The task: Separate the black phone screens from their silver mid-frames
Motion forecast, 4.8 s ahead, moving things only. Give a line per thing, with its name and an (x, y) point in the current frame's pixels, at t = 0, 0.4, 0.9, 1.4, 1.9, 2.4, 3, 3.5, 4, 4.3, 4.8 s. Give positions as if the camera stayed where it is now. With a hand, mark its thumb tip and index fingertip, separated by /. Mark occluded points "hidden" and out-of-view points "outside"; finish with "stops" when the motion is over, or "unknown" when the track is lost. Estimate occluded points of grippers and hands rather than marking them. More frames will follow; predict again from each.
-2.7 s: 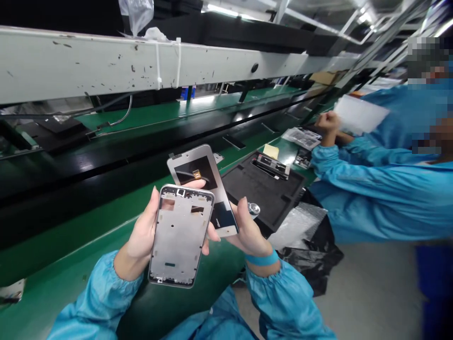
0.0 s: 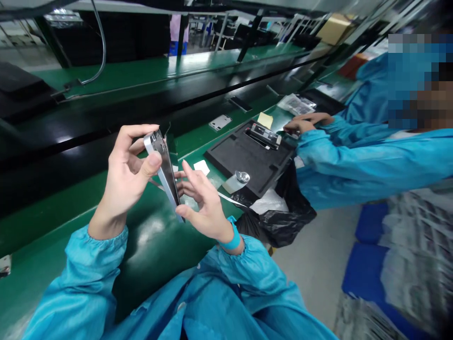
silver phone mid-frame: (163, 175) (154, 165) (183, 209) (207, 223) (194, 217) (160, 184) (158, 178) (158, 174) (215, 202) (208, 132) hidden
black phone screen: (173, 165) (156, 161) (182, 207) (205, 222) (193, 217) (161, 182) (157, 177) (158, 173) (216, 202) (202, 133) hidden
black phone screen: hidden hidden hidden hidden hidden hidden hidden hidden hidden (314, 116) (262, 129)
left hand: (160, 154)/(159, 129) (161, 144)/(164, 119) unknown
right hand: (177, 212)/(180, 158) (147, 207)/(155, 169) (208, 158)/(180, 175) (240, 182)/(183, 188) (211, 174)/(199, 195) (192, 209)/(191, 238) (172, 217)/(173, 238) (192, 197)/(183, 221) (245, 162)/(213, 184) (306, 131)/(273, 125) (270, 130)/(272, 126)

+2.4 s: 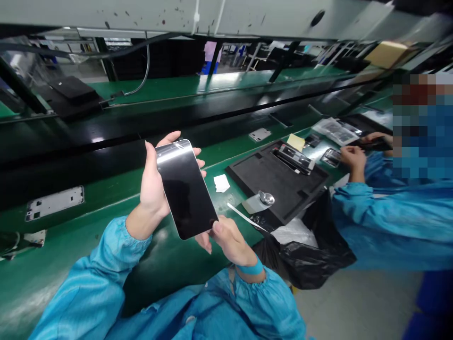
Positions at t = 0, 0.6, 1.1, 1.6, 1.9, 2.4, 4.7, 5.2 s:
silver phone mid-frame: (185, 190) (184, 184) (185, 180) (238, 218) (234, 147) hidden hidden hidden
black phone screen: (186, 189) (184, 185) (175, 180) (213, 212) (216, 148) hidden hidden (259, 120)
silver phone mid-frame: (55, 202) (55, 202) (55, 202) (55, 202) hidden hidden hidden (248, 228)
black phone screen: hidden hidden hidden hidden (359, 144) (292, 150) (258, 178) (257, 192)
left hand: (146, 137)/(180, 135) (141, 139)/(173, 143) (144, 131)/(178, 135) (254, 168)/(248, 182) (226, 111)/(244, 118) unknown
right hand: (213, 220)/(206, 250) (192, 224)/(187, 245) (215, 208)/(199, 231) (275, 183)/(236, 199) (349, 160)/(307, 149) (301, 152)/(303, 149) (255, 187)/(254, 174) (286, 189)/(279, 184)

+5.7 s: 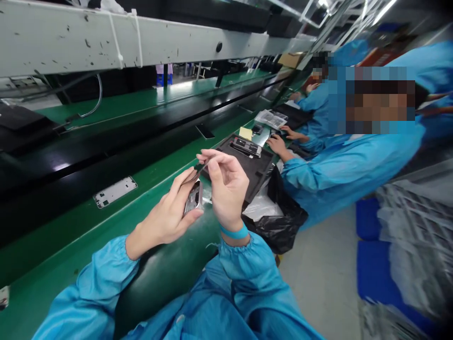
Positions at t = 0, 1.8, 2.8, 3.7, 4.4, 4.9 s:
silver phone mid-frame: (193, 200) (138, 218) (141, 194) (154, 190) (163, 206) outside
black phone screen: (199, 173) (173, 177) (195, 188) (164, 177) (163, 205) outside
left hand: (201, 218)/(202, 175) (104, 163)/(165, 161) (89, 153)/(135, 144) (139, 167)/(141, 157) (133, 171)/(164, 163) (131, 314)/(166, 262)
right hand: (210, 161)/(209, 165) (201, 184)/(165, 190) (199, 229)/(189, 189) (166, 219)/(167, 176) (173, 214)/(173, 178) (176, 270)/(179, 289)

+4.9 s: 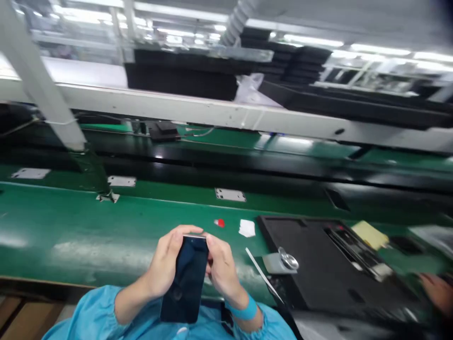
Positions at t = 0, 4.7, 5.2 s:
black phone screen: (185, 279) (231, 182) (231, 182)
silver phone mid-frame: (230, 195) (223, 218) (218, 220)
left hand: (182, 224)/(201, 231) (214, 227)/(214, 209) (203, 233)/(203, 212)

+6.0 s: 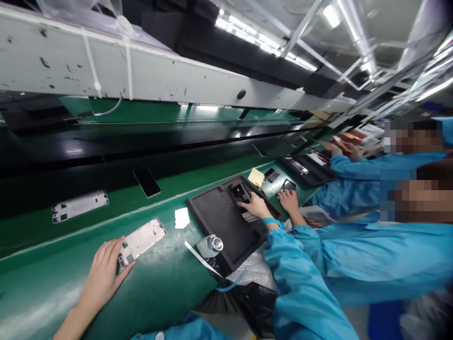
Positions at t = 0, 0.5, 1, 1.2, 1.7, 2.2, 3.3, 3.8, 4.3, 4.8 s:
silver phone mid-frame: (141, 242) (138, 242) (61, 322) outside outside outside outside (30, 302) (1, 303) outside
black phone screen: (242, 196) (216, 213) (155, 260) (94, 306) outside (54, 285) (72, 258) (96, 286) (75, 302) (52, 279)
black phone screen: (246, 207) (206, 212) (214, 221) stops
left hand: (132, 261)/(126, 236) (129, 262)/(118, 246) outside/(51, 251) outside/(57, 294) outside outside/(47, 310) outside/(67, 258) outside/(13, 223) outside outside/(2, 266)
right hand: (237, 203)/(243, 197) (214, 221)/(218, 218) unknown

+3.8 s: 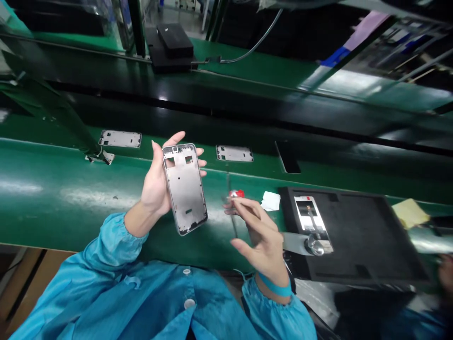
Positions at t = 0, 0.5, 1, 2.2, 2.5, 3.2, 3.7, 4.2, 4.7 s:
silver phone mid-frame: (185, 189) (178, 180) (194, 194) (211, 237) (205, 207) (196, 184) (206, 182) (240, 146) (264, 142)
black phone screen: (231, 205) (212, 206) (202, 183) (212, 236) (205, 206) (196, 183) (206, 182) (241, 145) (265, 141)
black phone screen: (311, 221) (311, 221) (311, 221) (311, 221) (311, 221) (311, 221) (311, 221) (311, 221) (311, 204)
left hand: (153, 139)/(185, 131) (144, 128)/(166, 116) (197, 166)/(190, 157) (213, 190)/(226, 191) (195, 155)/(211, 159) (178, 139)/(188, 139) (192, 132)/(210, 141) (245, 112)/(252, 124) (303, 129)/(285, 115)
right hand: (230, 238)/(230, 206) (214, 237)/(213, 205) (195, 222)/(204, 180) (234, 196)/(223, 218) (229, 191)/(202, 197) (200, 219)/(191, 232) (218, 204)/(202, 224) (369, 236)/(341, 227) (310, 219)/(321, 217)

